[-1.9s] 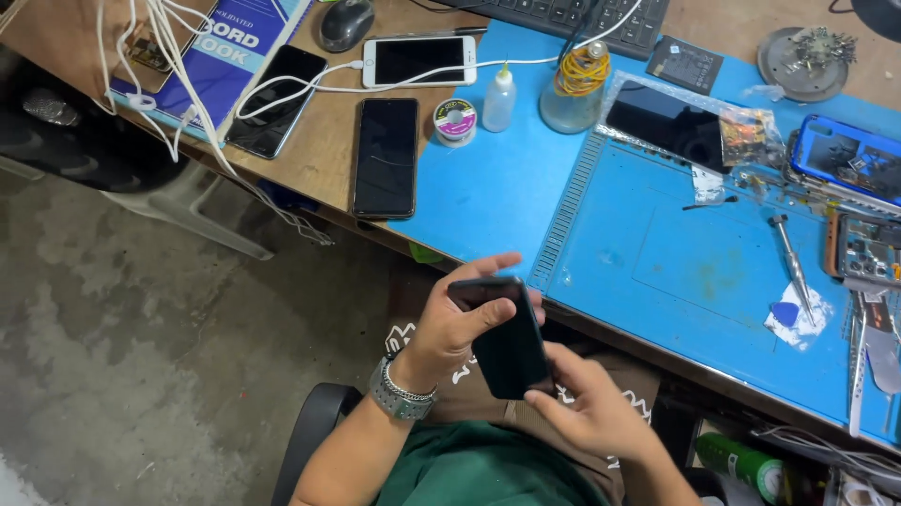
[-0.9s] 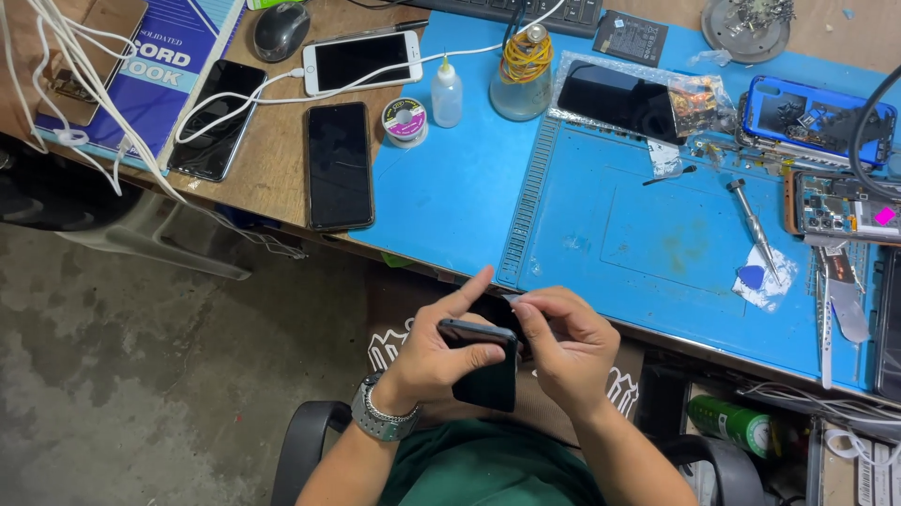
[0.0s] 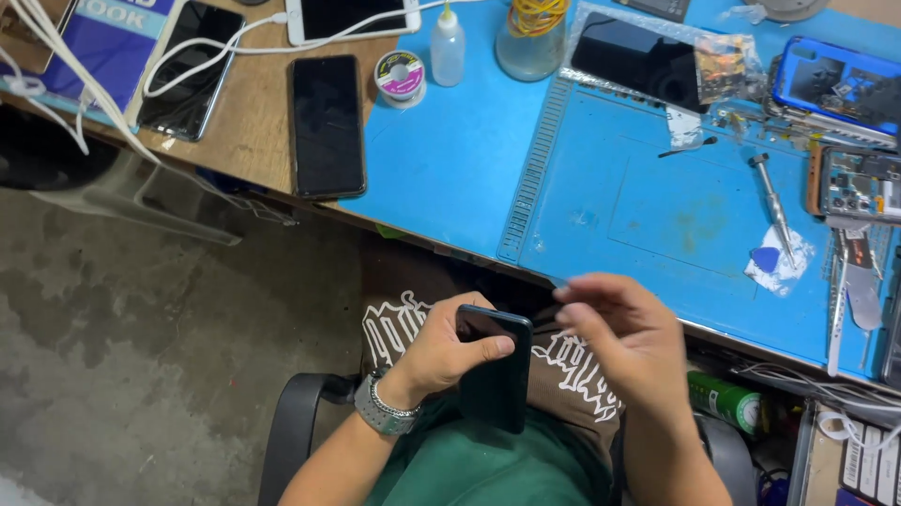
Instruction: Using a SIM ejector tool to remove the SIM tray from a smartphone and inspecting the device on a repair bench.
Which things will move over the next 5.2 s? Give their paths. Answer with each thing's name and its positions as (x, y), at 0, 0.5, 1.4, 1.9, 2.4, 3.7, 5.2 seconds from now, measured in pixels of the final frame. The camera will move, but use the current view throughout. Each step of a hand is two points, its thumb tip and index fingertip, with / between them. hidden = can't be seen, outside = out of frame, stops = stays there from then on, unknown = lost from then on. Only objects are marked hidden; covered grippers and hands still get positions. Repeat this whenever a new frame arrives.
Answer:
dark blue smartphone: (494, 365) (480, 337) (481, 347) (487, 359) (490, 382) (489, 390) (558, 342)
left hand: (512, 344)/(501, 328) (516, 323)/(496, 306) (515, 325)/(497, 311) (522, 351)/(507, 321) (513, 370)/(505, 351) (508, 455)/(510, 434) (396, 234)/(399, 231)
right hand: (565, 316)/(566, 286) (528, 330)/(528, 334) (525, 333)/(527, 338) (527, 344)/(529, 349) (526, 362)/(530, 375) (541, 441)/(520, 425) (553, 356)/(551, 344)

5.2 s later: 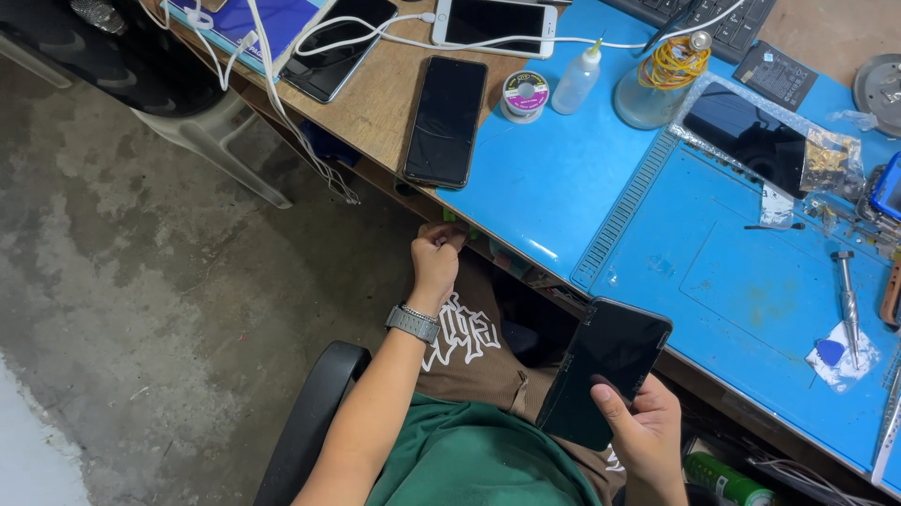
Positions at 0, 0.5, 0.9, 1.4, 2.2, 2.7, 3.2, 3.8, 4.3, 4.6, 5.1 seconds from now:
dark blue smartphone: (604, 374) (600, 372) (594, 371) (608, 382) (536, 380) (544, 378) (553, 334) (558, 341) (562, 340) (566, 345) (571, 357)
left hand: (462, 233)/(467, 232) (459, 233)/(459, 231) (459, 233)/(461, 234) (458, 234)/(460, 234) (539, 359)/(566, 324) (559, 377)/(579, 327) (562, 313)/(568, 290) (578, 350)/(567, 323) (596, 354)/(578, 317) (601, 367)/(590, 323) (598, 372)/(590, 336)
right hand: (597, 385)/(595, 374) (593, 382)/(591, 373) (589, 383)/(585, 372) (603, 392)/(598, 378) (582, 378)/(577, 376) (580, 341)/(585, 339) (593, 379)/(590, 389) (587, 366)/(589, 375) (586, 364)/(586, 371) (589, 370)/(591, 378) (597, 380)/(597, 385)

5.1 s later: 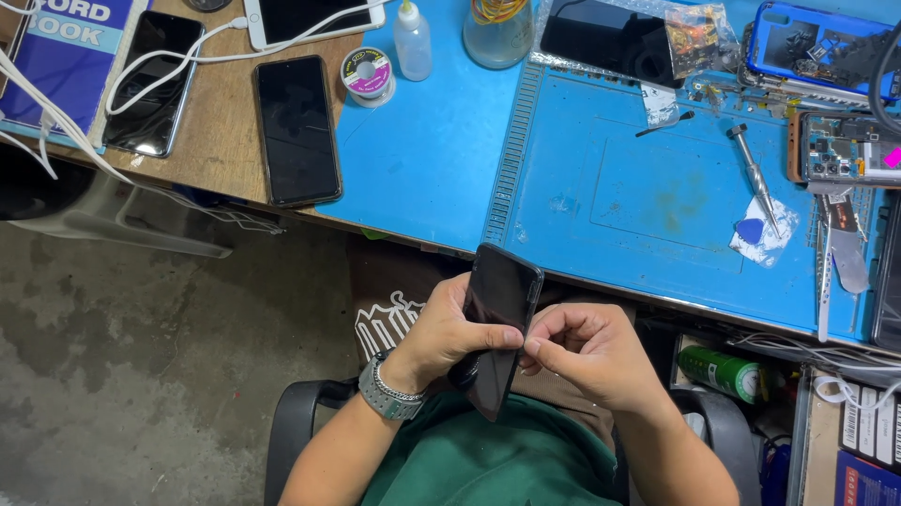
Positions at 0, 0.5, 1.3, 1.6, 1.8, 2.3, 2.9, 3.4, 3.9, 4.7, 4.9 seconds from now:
dark blue smartphone: (497, 330) (479, 338) (469, 417) (457, 398) (454, 362) (534, 308) (531, 304) (528, 304) (527, 307) (531, 318) (524, 320)
left hand: (525, 337)/(510, 302) (505, 357)/(503, 328) (500, 417)/(508, 420) (486, 397)/(496, 403) (487, 380)/(488, 361) (359, 238)/(365, 238) (372, 231)/(374, 225) (379, 238)/(383, 235) (380, 238)/(383, 243) (378, 245)/(381, 244) (420, 297)/(421, 286)
right hand: (526, 345)/(529, 350) (547, 316)/(550, 310) (531, 410)/(520, 412) (517, 404)/(497, 385) (511, 387)/(508, 357) (533, 343)/(528, 308) (532, 339)/(527, 305) (529, 337)/(525, 302) (527, 341)/(524, 308) (533, 352)/(528, 315) (524, 356)/(519, 317)

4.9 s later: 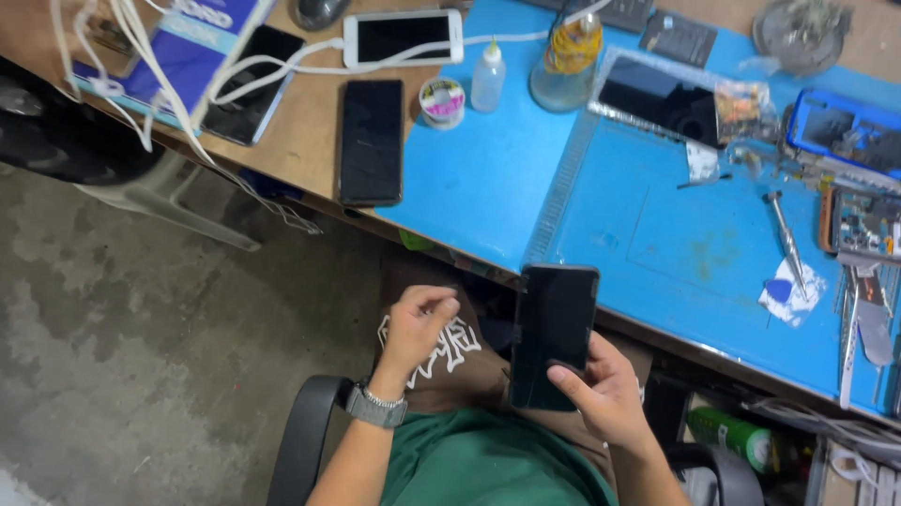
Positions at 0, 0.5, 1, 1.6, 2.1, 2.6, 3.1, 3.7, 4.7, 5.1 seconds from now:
dark blue smartphone: (553, 337) (485, 353) (496, 356) (542, 304) (545, 304) (536, 305) stops
left hand: (452, 305)/(453, 296) (488, 361)/(516, 327) (509, 371)/(520, 356) (546, 318)/(548, 286) (539, 307)/(545, 310) (529, 317)/(530, 314) (537, 359)/(526, 315) (538, 366)/(525, 317) (541, 367)/(530, 320) (544, 368)/(536, 317)
right hand: (550, 372)/(548, 335) (542, 350)/(540, 326) (533, 336)/(535, 328) (608, 345)/(614, 342) (567, 382)/(567, 327) (548, 384)/(547, 313) (541, 381)/(537, 314) (538, 378)/(531, 315) (539, 376)/(534, 307) (542, 376)/(535, 299)

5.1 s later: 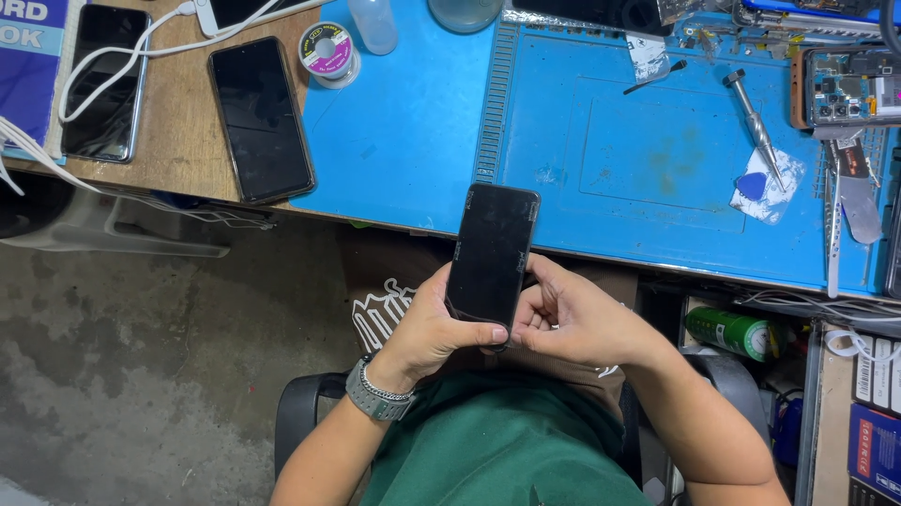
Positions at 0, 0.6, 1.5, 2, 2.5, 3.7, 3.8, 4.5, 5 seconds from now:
dark blue smartphone: (491, 263) (464, 265) (328, 455) (337, 380) (517, 253) (543, 265) stops
left hand: (513, 333)/(497, 279) (496, 346)/(492, 309) (377, 468)/(439, 394) (395, 371)/(429, 353) (481, 376)/(472, 299) (359, 220)/(362, 222) (360, 222)/(360, 220) (357, 217)/(359, 235) (356, 215)/(365, 221)
right hand: (513, 342)/(493, 259) (521, 338)/(522, 259) unknown

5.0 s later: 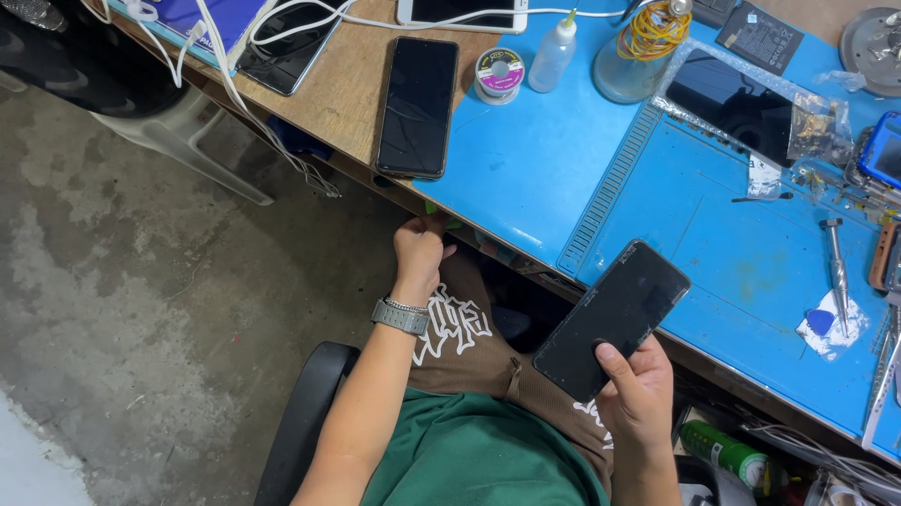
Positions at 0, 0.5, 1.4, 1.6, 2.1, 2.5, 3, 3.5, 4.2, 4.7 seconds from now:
dark blue smartphone: (611, 320) (605, 323) (611, 340) (581, 350) (552, 372) (534, 392) (543, 389) (534, 362) (532, 350) (526, 363)
left hand: (443, 213)/(448, 221) (442, 215)/(441, 222) (453, 262)/(457, 261) (492, 307)/(505, 292) (543, 396)/(577, 320) (541, 416)/(583, 333) (555, 398)/(581, 296) (567, 354)/(552, 335) stops
right hand: (605, 347)/(608, 322) (599, 346)/(600, 321) (608, 366)/(602, 335) (574, 393)/(574, 335) (541, 380)/(569, 322) (585, 344)/(583, 326) (609, 350)/(614, 349) (591, 365)/(594, 372) (577, 358)/(580, 362) (576, 362)/(578, 364)

